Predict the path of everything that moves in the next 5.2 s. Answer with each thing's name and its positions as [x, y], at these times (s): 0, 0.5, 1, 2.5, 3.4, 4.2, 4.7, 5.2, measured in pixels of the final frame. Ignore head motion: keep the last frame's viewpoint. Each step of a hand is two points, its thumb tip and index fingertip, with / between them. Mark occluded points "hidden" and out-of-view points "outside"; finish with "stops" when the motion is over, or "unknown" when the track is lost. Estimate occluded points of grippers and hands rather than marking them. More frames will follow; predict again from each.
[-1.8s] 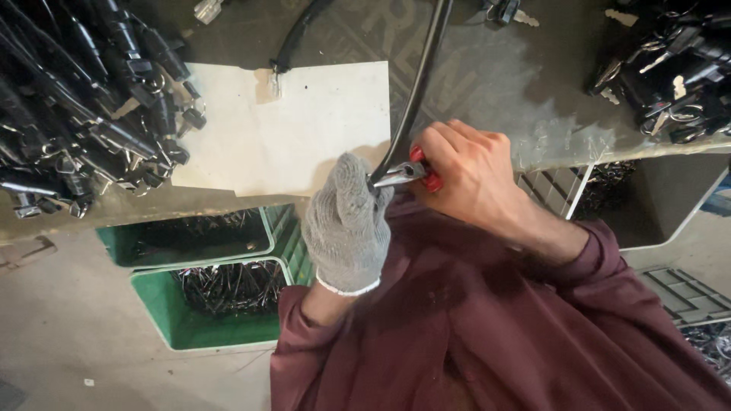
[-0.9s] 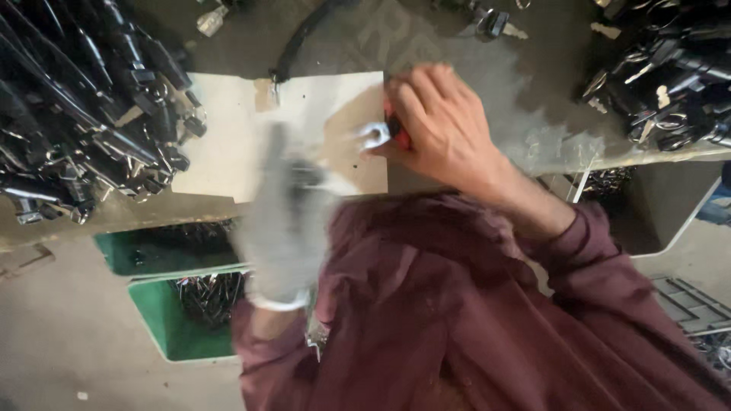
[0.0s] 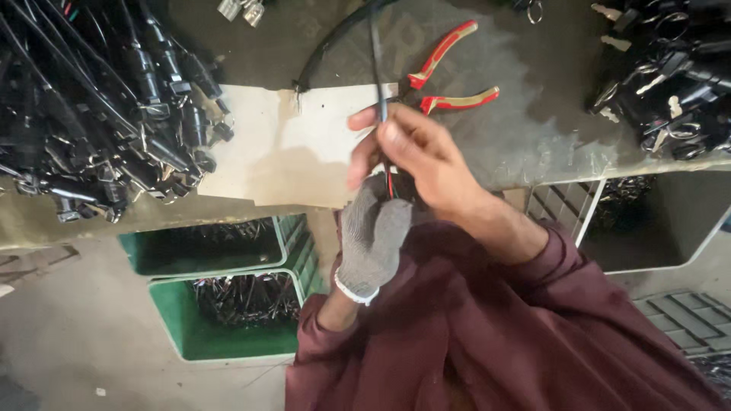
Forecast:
black ignition switch with cable: [383, 114] [329, 269] [386, 187] [326, 196] [334, 201] [319, 165] [335, 175] [328, 195]
left hand: [391, 202]/[391, 184] [388, 199]/[400, 185] [391, 200]/[386, 166] [388, 184]/[374, 163] [404, 188]/[381, 162] [385, 179]/[374, 156] [405, 198]/[410, 183] [402, 228]/[403, 214]
right hand: [411, 109]/[362, 127] [394, 277]/[388, 262] [413, 218]/[427, 198] [415, 172]/[393, 148] [409, 182]/[399, 155] [408, 178]/[398, 156] [410, 186]/[409, 194] [399, 225]/[406, 238]

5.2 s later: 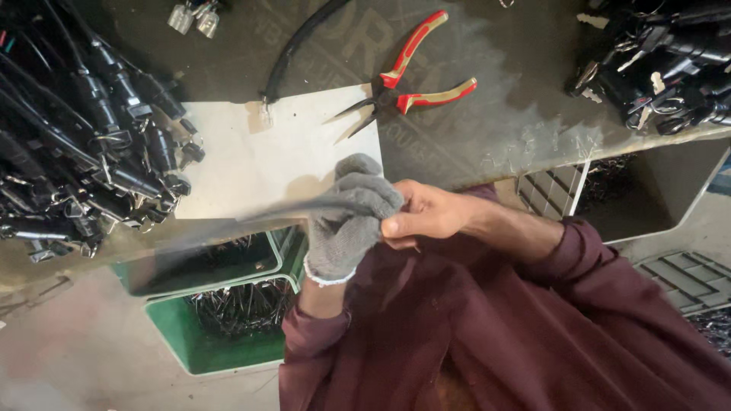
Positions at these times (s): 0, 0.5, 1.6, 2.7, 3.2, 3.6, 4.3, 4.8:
red and yellow needle-nose pliers: [394, 95] [394, 95] [398, 175] [401, 190] [410, 184] [387, 137] [394, 99] [394, 99]
black ignition switch with cable: [306, 207] [292, 113] [400, 144] [396, 131] [422, 148] [292, 190] hidden hidden
black ignition switch with cable: [324, 11] [324, 11] [324, 11] [324, 11] [324, 11] [324, 11] [337, 155] [329, 204]
left hand: [387, 233]/[387, 218] [325, 180]/[337, 148] [357, 219]/[332, 160] [366, 192]/[337, 171] [403, 243]/[377, 178] [303, 192]/[248, 152] [370, 213]/[346, 162] [344, 203]/[351, 187]
right hand: [384, 228]/[393, 240] [367, 184]/[376, 104] [387, 176]/[396, 155] [397, 204]/[405, 176] [378, 189]/[389, 166] [392, 155]/[398, 110] [389, 208]/[382, 154] [348, 216]/[345, 228]

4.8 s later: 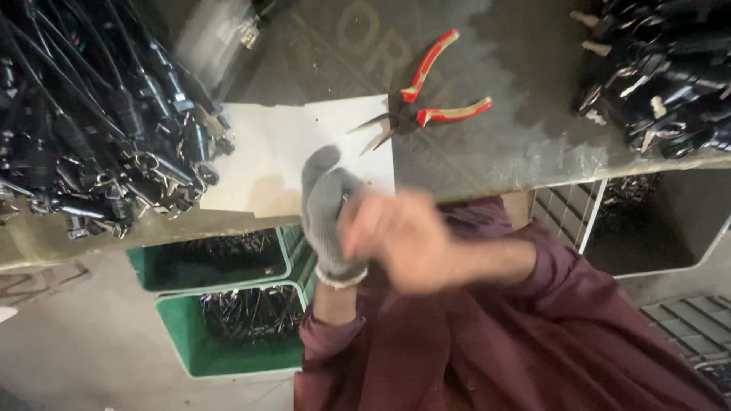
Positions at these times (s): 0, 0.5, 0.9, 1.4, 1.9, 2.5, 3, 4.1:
red and yellow needle-nose pliers: [413, 110] [413, 110] [413, 110] [413, 110] [413, 110] [413, 110] [413, 110] [450, 115]
black ignition switch with cable: [345, 203] [330, 185] [486, 256] [336, 157] [325, 218] [335, 155] [328, 148] [354, 133]
left hand: [359, 204]/[367, 190] [319, 199]/[328, 170] [487, 267]/[497, 258] [343, 191]/[369, 177] [396, 216]/[375, 197] [399, 195]/[368, 160] [407, 208]/[405, 176] [354, 208]/[358, 187]
right hand: [363, 209]/[359, 221] [380, 193]/[399, 178] [626, 184]/[560, 237] [404, 155]/[388, 131] [400, 219]/[395, 168] [408, 191]/[395, 170] [406, 201]/[413, 206] [425, 140]/[438, 101]

